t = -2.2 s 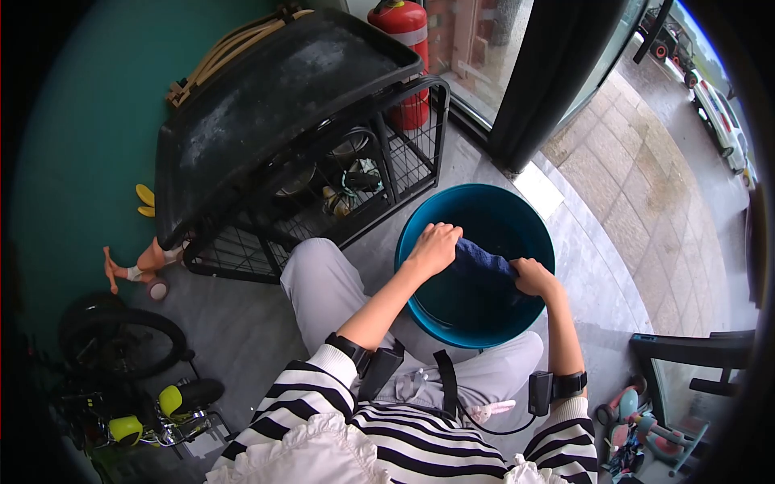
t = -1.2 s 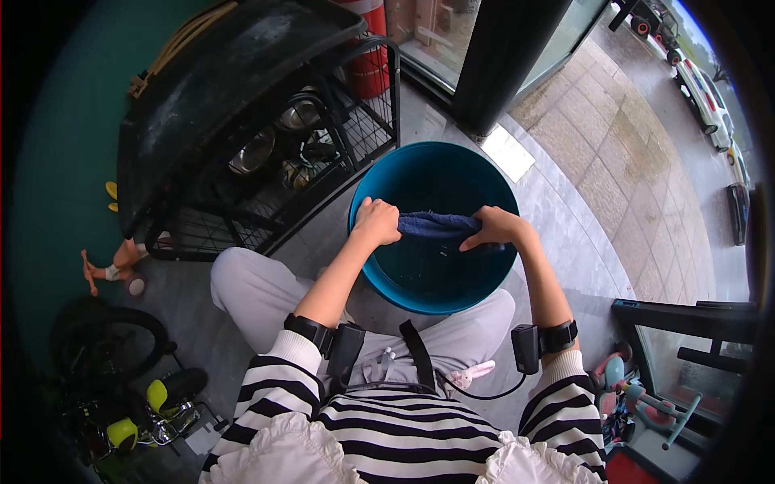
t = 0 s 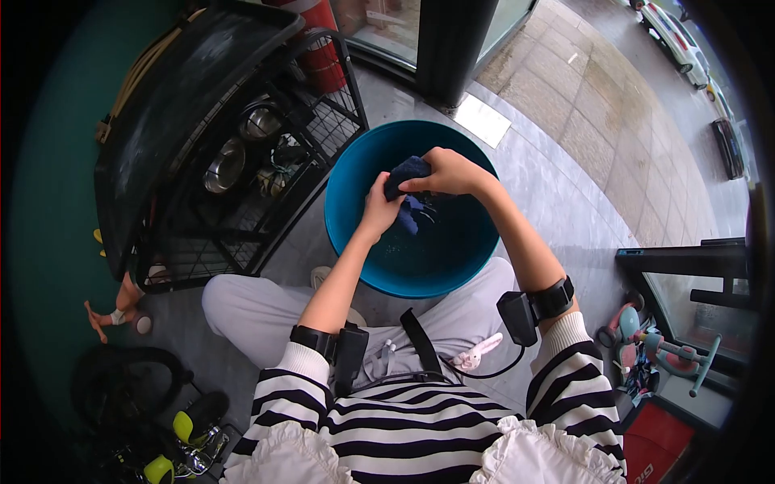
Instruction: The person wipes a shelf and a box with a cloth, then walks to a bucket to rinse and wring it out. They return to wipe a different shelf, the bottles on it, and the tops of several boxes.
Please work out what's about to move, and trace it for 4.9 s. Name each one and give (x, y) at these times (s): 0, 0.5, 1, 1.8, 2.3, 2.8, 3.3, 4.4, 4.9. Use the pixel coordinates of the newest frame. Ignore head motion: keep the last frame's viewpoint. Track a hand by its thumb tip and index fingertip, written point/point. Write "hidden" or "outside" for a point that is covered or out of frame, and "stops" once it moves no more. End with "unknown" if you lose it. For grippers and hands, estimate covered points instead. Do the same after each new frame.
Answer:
dark blue cloth: (407, 181) (407, 191) (406, 201) (421, 202) (413, 205) (411, 194) (409, 205) (416, 192) (419, 206)
left hand: (405, 192)/(399, 178) (395, 186)/(400, 171) (401, 195)/(408, 183) (414, 193)/(428, 180) (403, 203)/(403, 199) (407, 205)/(404, 203) (406, 215)/(401, 195) (405, 194)/(405, 187) (429, 213)/(424, 215)
right hand: (407, 190)/(427, 185) (410, 225)/(418, 182) (411, 231)/(411, 214) (412, 227)/(426, 219) (417, 214)/(421, 206) (417, 188)/(421, 189) (419, 205)/(415, 192) (423, 193)/(421, 183) (420, 196)/(419, 192)

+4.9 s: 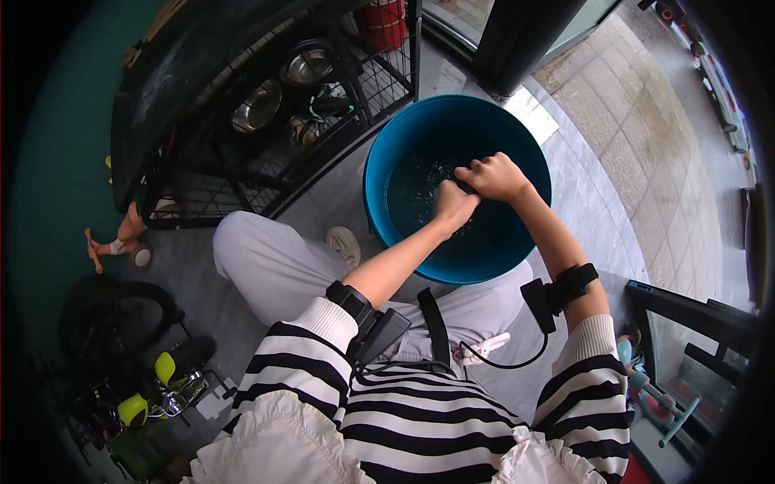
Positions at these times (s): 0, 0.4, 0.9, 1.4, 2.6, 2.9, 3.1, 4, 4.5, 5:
dark blue cloth: (466, 188) (463, 192) (467, 186) (479, 177) (723, 264) hidden hidden (52, 308) (135, 396) (142, 445)
left hand: (476, 198)/(469, 199) (471, 205)/(465, 206) (472, 194)/(464, 194) (494, 193)/(491, 198) unknown
right hand: (470, 178)/(470, 174) (468, 185)/(467, 181) (471, 178)/(469, 175) (484, 168)/(485, 162) (735, 176)/(690, 250) unknown

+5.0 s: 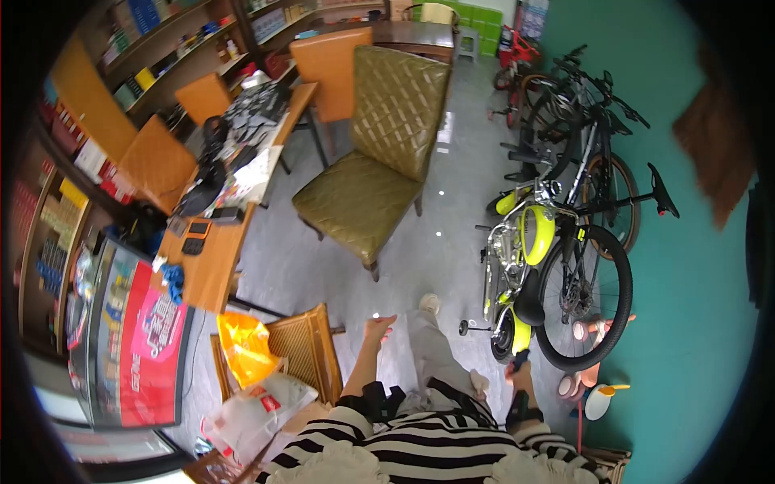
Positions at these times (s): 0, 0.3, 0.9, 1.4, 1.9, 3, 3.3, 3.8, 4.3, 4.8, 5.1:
dark blue cloth: (518, 361) (493, 227) (488, 132) (501, 124) (499, 105) (481, 72) (466, 44) (477, 31) (480, 24) (479, 16) (476, 15)
left hand: (396, 317)/(391, 323) (427, 191)/(427, 198) (466, 110)/(467, 115) (492, 97)/(489, 97) (490, 76)/(483, 78) (456, 62)/(456, 69) (467, 39)/(466, 46) (475, 26)/(476, 30) (480, 20)/(476, 23) (476, 14)/(477, 16) (472, 16)/(471, 16)
right hand: (527, 355)/(513, 358) (504, 226)/(489, 229) (496, 135)/(483, 132) (508, 126)/(497, 122) (506, 104)/(497, 106) (485, 70)/(480, 74) (469, 43)/(470, 46) (482, 31)/(481, 32) (483, 23)/(482, 25) (482, 13)/(482, 15) (478, 11)/(479, 13)

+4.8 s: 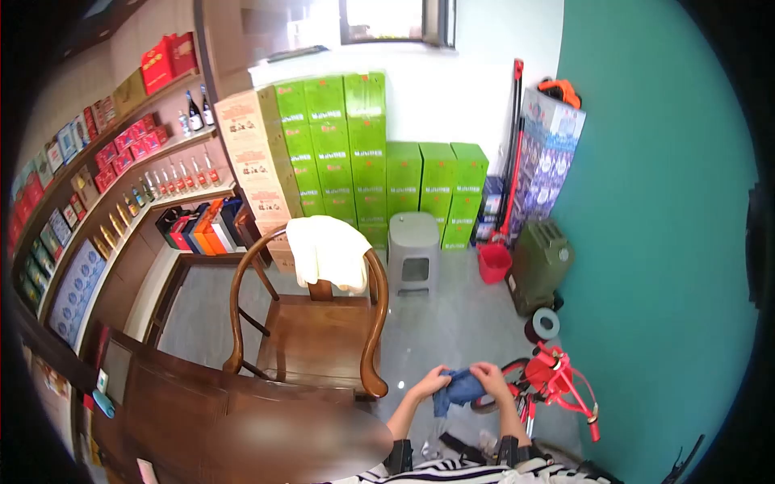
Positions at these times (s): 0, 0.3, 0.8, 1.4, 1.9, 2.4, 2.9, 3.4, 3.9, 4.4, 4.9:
dark blue cloth: (459, 388) (444, 328) (455, 231) (394, 187) (357, 171) (306, 171) (271, 185) (215, 205) (195, 204) (170, 180) (165, 166)
left hand: (448, 380)/(452, 373) (432, 326)/(428, 315) (444, 232)/(447, 233) (392, 178)/(393, 191) (352, 169)/(353, 177) (301, 166)/(300, 172) (262, 182)/(262, 189) (211, 205)/(213, 210) (186, 206)/(188, 211) (163, 182)/(163, 184) (159, 164)/(158, 164)
right hand: (472, 370)/(470, 370) (456, 308)/(455, 310) (459, 216)/(458, 217) (393, 176)/(393, 179) (348, 159)/(348, 160) (299, 163)/(300, 167) (266, 182)/(266, 186) (212, 196)/(210, 199) (192, 200)/(193, 203) (172, 176)/(171, 180) (166, 166)/(166, 168)

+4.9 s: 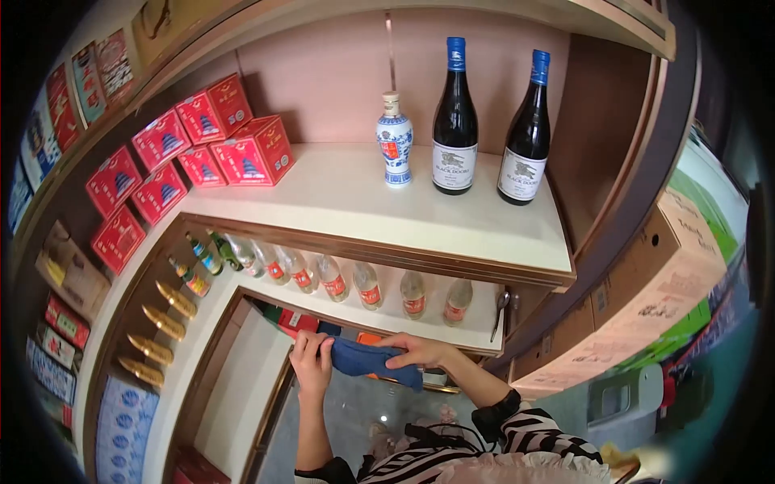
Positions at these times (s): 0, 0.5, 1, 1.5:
dark blue cloth: (369, 361) (352, 367) (379, 350) (379, 320)
left hand: (331, 340)/(324, 338) (304, 335)/(303, 329) (353, 295)/(346, 291) (307, 250)/(318, 256)
right hand: (385, 368)/(365, 352) (407, 367)/(402, 384) (430, 396)/(439, 401) (482, 339)/(475, 319)

